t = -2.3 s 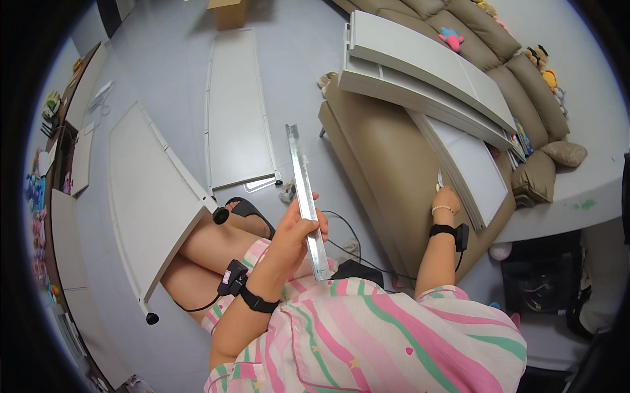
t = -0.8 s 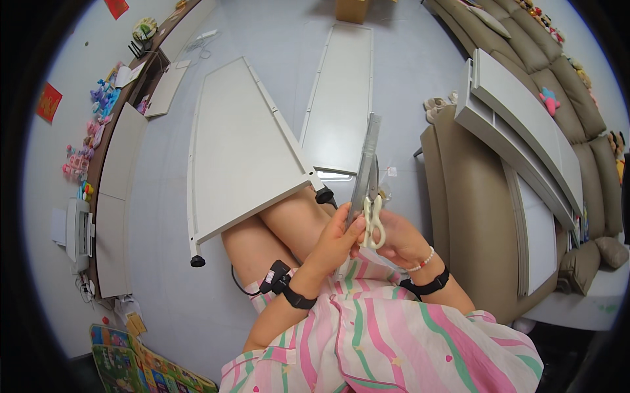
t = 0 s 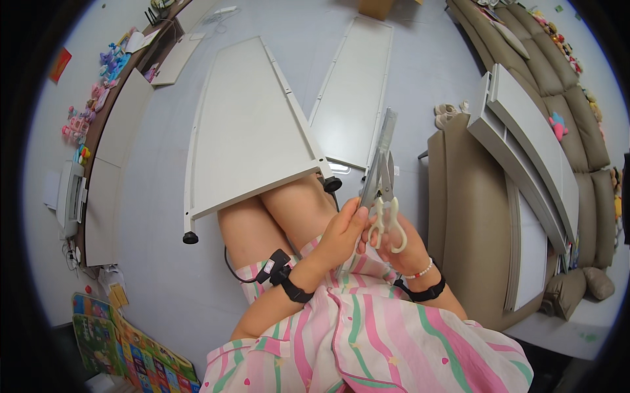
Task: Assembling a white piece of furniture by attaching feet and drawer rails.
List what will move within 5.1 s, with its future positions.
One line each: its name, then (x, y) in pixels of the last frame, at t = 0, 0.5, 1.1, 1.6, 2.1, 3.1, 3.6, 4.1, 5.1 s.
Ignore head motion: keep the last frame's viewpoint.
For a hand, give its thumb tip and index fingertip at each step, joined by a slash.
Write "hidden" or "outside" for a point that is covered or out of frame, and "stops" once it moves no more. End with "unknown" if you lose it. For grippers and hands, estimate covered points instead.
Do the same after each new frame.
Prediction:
bundle of metal drawer rails: (373, 182) (379, 186) (383, 202) (412, 221) (403, 210) (353, 190) (338, 181) (350, 186) (357, 185)
white-handled scissors: (386, 204) (392, 196) (428, 199) (487, 224) (500, 229) stops
strip of clear tape: hidden hidden hidden hidden hidden (389, 155) (388, 154) (377, 199) hidden
left hand: (364, 205)/(371, 210) (370, 214)/(375, 215) (374, 213)/(385, 219) (403, 228)/(408, 238) (394, 226)/(395, 228) (331, 200)/(347, 238) (319, 188)/(337, 224) (340, 189)/(349, 214) (341, 204)/(350, 212)
right hand: (394, 228)/(372, 217) (396, 210)/(376, 205) (414, 203)/(427, 195) (482, 231)/(487, 233) (449, 188)/(448, 186) (407, 150)/(392, 156) (391, 147)/(391, 148) (372, 202)/(373, 201) (357, 186)/(367, 196)

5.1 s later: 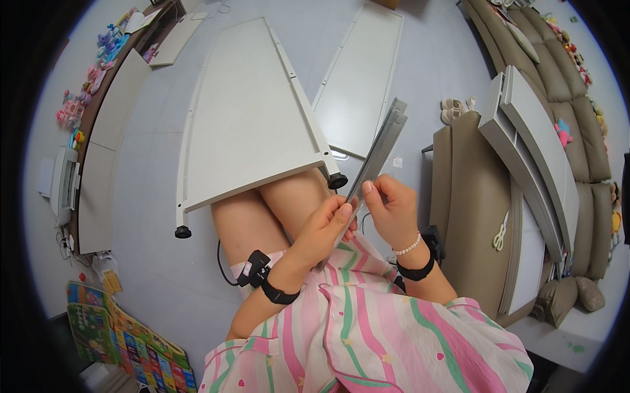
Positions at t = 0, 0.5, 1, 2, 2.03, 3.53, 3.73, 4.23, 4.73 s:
bundle of metal drawer rails: (364, 182) (356, 176) (353, 175) (333, 179) (330, 180) (291, 167) (285, 170) (278, 169) (271, 173)
single metal drawer rail: hidden hidden hidden (367, 188) (373, 185) (313, 193) (308, 196) (300, 180) (294, 188)
left hand: (347, 202)/(355, 209) (345, 203)/(349, 203) (341, 199)/(349, 202) (332, 193)/(341, 203) (330, 192)/(338, 203) (300, 188)/(315, 181) (295, 187)/(307, 176) (292, 178)/(299, 172) (284, 175)/(294, 179)
right hand: (365, 183)/(375, 194) (349, 184)/(362, 189) (351, 183)/(356, 188) (368, 190)/(368, 189) (374, 190)/(374, 189) (323, 210)/(317, 200) (319, 211)/(313, 200) (319, 199)/(312, 187) (315, 208)/(309, 200)

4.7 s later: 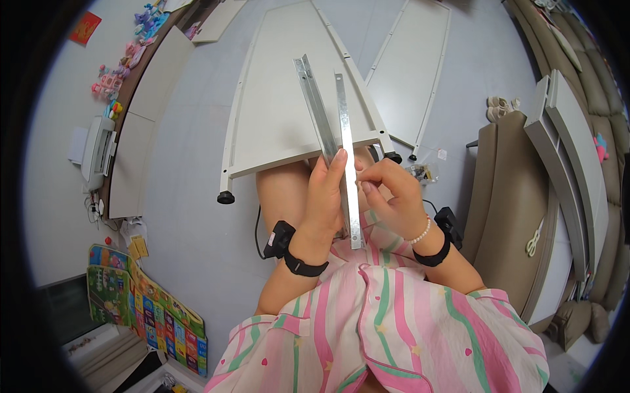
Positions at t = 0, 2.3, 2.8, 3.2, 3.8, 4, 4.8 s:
bundle of metal drawer rails: (327, 145) (330, 152) (329, 154) (331, 154) stops
right hand: (368, 183)/(364, 175) (360, 189)/(358, 183) (360, 189)/(358, 182) (351, 199)/(358, 182) (357, 197)/(364, 187) stops

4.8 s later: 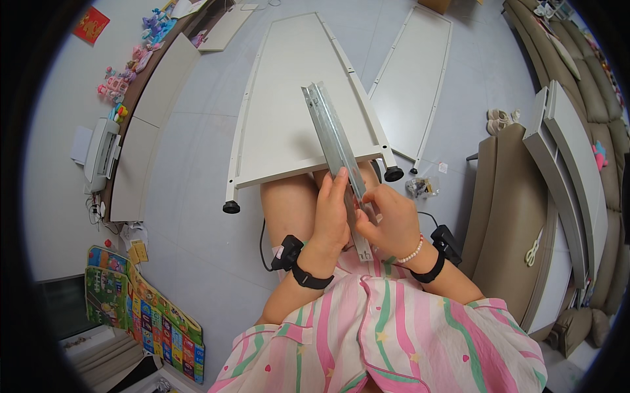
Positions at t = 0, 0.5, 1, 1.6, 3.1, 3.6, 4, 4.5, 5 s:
bundle of metal drawer rails: (337, 171) (338, 170) (339, 171) (339, 168) (369, 186) (286, 146) (312, 150) (314, 152) (295, 142)
single metal drawer rail: (351, 165) (353, 159) (348, 160) (325, 146) hidden (330, 232) hidden hidden hidden
left hand: (341, 166)/(353, 168) (345, 166)/(352, 166) (337, 164)/(355, 167) (302, 162)/(356, 168) (374, 187)/(382, 188) (290, 133)/(298, 135) (319, 142)/(330, 143) (315, 144)/(336, 149) (307, 151)/(324, 155)
right hand: (361, 210)/(367, 198) (365, 205)/(371, 195) (362, 207)/(368, 196) (389, 190)/(383, 174) (387, 147)/(378, 136) (401, 196)/(362, 180) (417, 227)/(363, 182) (413, 229)/(364, 181) (367, 203)/(354, 185)

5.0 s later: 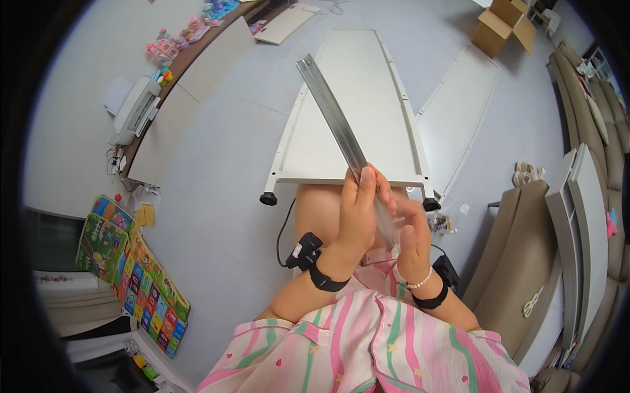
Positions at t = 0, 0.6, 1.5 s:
bundle of metal drawer rails: (352, 153) (355, 151) (443, 221)
left hand: (363, 164)/(376, 172) (368, 169)/(380, 181) (437, 230)/(430, 238)
right hand: (407, 224)/(394, 206) (376, 230)/(386, 215) (467, 203)/(462, 205)

